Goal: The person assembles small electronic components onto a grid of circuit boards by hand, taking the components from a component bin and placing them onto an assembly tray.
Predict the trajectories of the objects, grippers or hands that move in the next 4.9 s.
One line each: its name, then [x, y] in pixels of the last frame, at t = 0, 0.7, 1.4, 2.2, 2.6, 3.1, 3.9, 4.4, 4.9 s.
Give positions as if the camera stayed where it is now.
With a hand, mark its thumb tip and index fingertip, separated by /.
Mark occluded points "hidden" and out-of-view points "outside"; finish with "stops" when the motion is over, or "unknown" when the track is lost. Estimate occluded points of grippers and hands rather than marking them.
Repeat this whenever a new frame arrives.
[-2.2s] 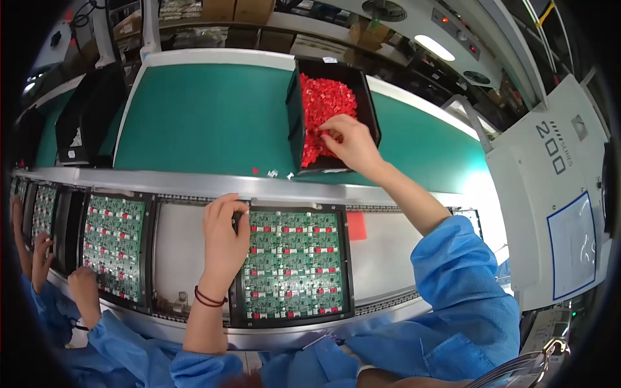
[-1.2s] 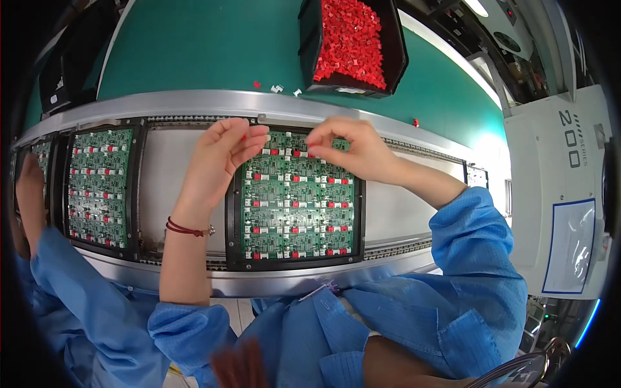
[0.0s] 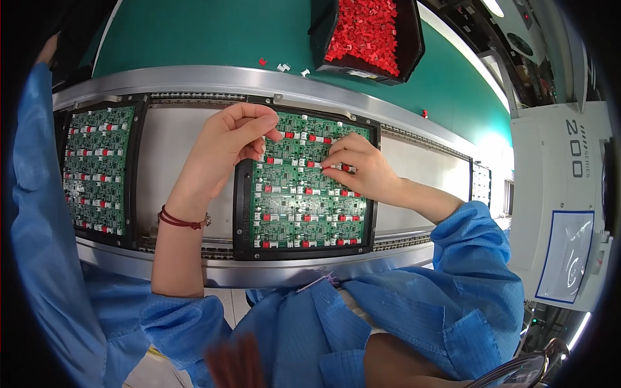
small red connector: [323, 167] [335, 163] [326, 166] stops
left hand: [271, 117]/[273, 118] [284, 128]/[285, 130] [273, 133]/[276, 131] [272, 132]/[273, 133] [276, 143]/[279, 139] [262, 133]/[272, 132] [232, 116]/[241, 108] [286, 112]/[287, 105] [265, 113]/[270, 111]
right hand: [327, 175]/[326, 167] [334, 169]/[335, 161] [330, 175]/[331, 165] [333, 174]/[335, 166] [333, 177]/[335, 167] [334, 175]/[333, 166] [321, 42]/[316, 37] [318, 44]/[315, 41] [323, 37]/[321, 36]

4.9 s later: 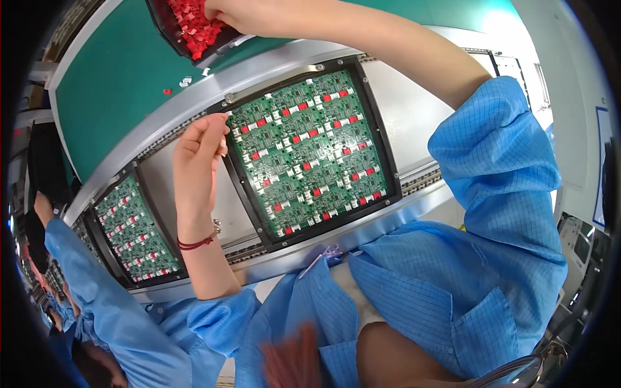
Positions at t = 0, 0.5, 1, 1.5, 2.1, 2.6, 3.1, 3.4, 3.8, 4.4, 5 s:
small red connector: hidden [271, 45] [321, 144] [314, 132] [326, 159] [327, 159] [319, 161] hidden hidden hidden hidden
small red connector: hidden hidden hidden hidden hidden [248, 160] [268, 152] [266, 175] [332, 174] [341, 186] [333, 193]
left hand: [219, 123]/[226, 114] [253, 132]/[249, 126] [268, 147]/[264, 140] [278, 154]/[272, 150] [257, 160]/[254, 137] [253, 161]/[262, 146] [271, 159]/[280, 155] [269, 159]/[275, 148] [222, 113]/[219, 96] [209, 17]/[196, 9] [197, 17]/[189, 10]
right hand: [230, 13]/[228, 12] [271, 52]/[266, 47] [327, 147]/[316, 140] [323, 134]/[313, 128] [335, 163]/[319, 151] [335, 162]/[317, 149] [304, 171]/[288, 156] [275, 184]/[269, 171] [341, 179]/[337, 171] [344, 189]/[341, 182] [288, 87]/[280, 80]

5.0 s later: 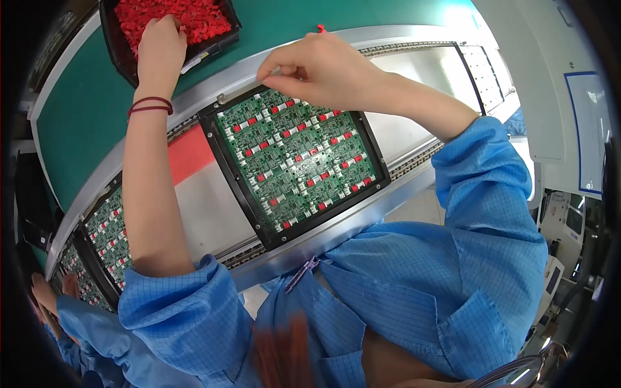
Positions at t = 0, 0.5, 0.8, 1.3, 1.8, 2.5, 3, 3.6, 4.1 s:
handful of red connectors: hidden hidden [192, 74] [236, 173] [237, 183] [218, 178] [230, 187] [225, 206] [218, 205]
small red connector: hidden hidden hidden [230, 158] [231, 161] [283, 164] [272, 169] stops
small red connector: hidden hidden hidden hidden hidden hidden hidden [234, 197] [298, 181]
left hand: [181, 30]/[173, 23] [165, 28]/[161, 21] [178, 71]/[182, 63] [217, 166]/[237, 158] [216, 173]/[237, 163] [201, 178]/[215, 165] [215, 185]/[224, 173] [214, 194]/[227, 179] [208, 192]/[219, 184]
right hand: [273, 82]/[265, 78] [249, 60]/[244, 57] [219, 64]/[192, 46] [240, 166]/[214, 164] [239, 165]/[226, 156] [292, 170]/[281, 165] [281, 179]/[263, 167] [243, 208]/[227, 193] [306, 187]/[301, 180]

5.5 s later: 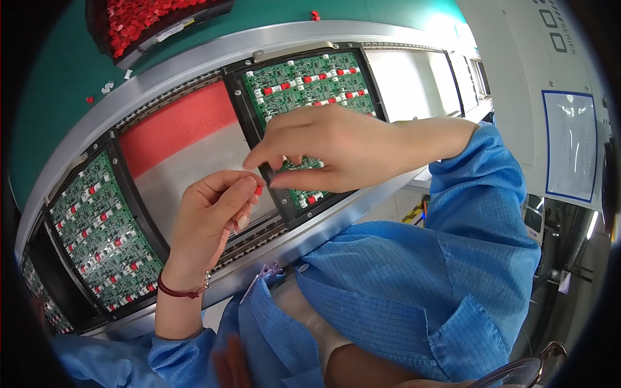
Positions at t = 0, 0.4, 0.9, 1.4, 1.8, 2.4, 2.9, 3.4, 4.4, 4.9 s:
small red connector: hidden [229, 192] [237, 186] [285, 165] [320, 165] [322, 166] [324, 167] [323, 167] stops
small red connector: hidden hidden hidden hidden hidden hidden hidden [234, 199] [335, 184] [333, 189]
left hand: [244, 177]/[258, 181] [219, 173]/[237, 192] [221, 176]/[249, 199] [211, 173]/[231, 172] [213, 181]/[221, 176] [226, 195]/[237, 181] [234, 210]/[237, 201] [223, 201]/[236, 193] [190, 204]/[198, 185] [185, 198]/[195, 193]
right hand: [283, 178]/[262, 165] [248, 199]/[233, 185] [251, 189]/[247, 180] [300, 181]/[290, 171] [326, 168]/[326, 160] [329, 171]/[330, 163] [331, 170]/[330, 162] [265, 205]/[247, 193] [341, 188]/[338, 182] [340, 192]/[336, 188]

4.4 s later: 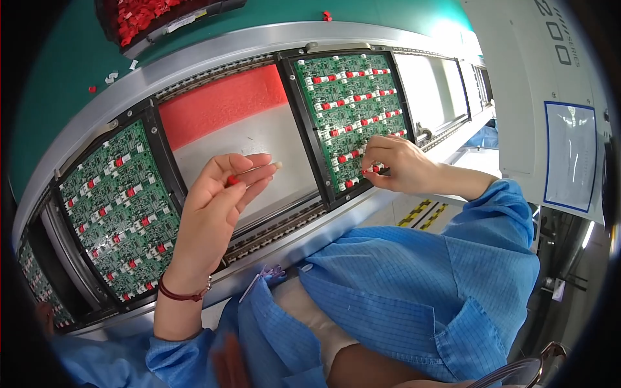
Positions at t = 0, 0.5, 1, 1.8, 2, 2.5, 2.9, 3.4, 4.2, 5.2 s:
small red connector: [233, 180] hidden hidden [55, 160] [61, 173] [68, 164] hidden hidden [62, 162] [70, 166]
small red connector: hidden hidden hidden hidden hidden hidden [103, 41] [142, 144] [146, 123] [150, 138]
left hand: [241, 178]/[252, 159] [237, 171]/[244, 169] [249, 181]/[258, 181] [58, 163]/[60, 153] [62, 172]/[62, 163] [73, 166]/[68, 162] [70, 163]/[65, 161] [65, 158]/[63, 159] [65, 162]/[62, 158] [73, 170]/[69, 167]
right hand: [372, 176]/[370, 170] [370, 180]/[368, 175] [371, 182]/[367, 175] outside outside outside [129, 33]/[113, 30] [162, 138]/[149, 133] [161, 120]/[156, 112] [164, 134]/[162, 129]

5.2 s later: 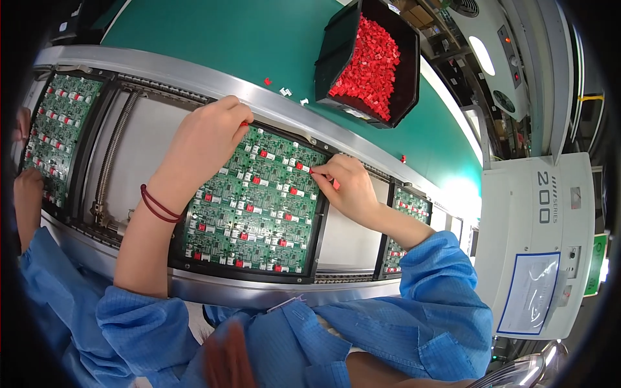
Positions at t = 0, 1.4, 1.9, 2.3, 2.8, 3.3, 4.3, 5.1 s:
small red connector: hidden hidden hidden hidden hidden [343, 62] [322, 160] hidden
left hand: [242, 128]/[243, 123] [241, 144]/[244, 140] [242, 148]/[245, 145] [244, 146]/[260, 122] [236, 148]/[259, 121] [229, 121]/[237, 101] [328, 64]/[339, 54] [313, 49]/[315, 45]
right hand: [318, 175]/[318, 171] [339, 76]/[341, 72] [336, 76]/[339, 73] [333, 73]/[336, 68] [331, 68]/[333, 61] [342, 70]/[342, 61] [325, 167]/[323, 157] [284, 138]/[276, 128]

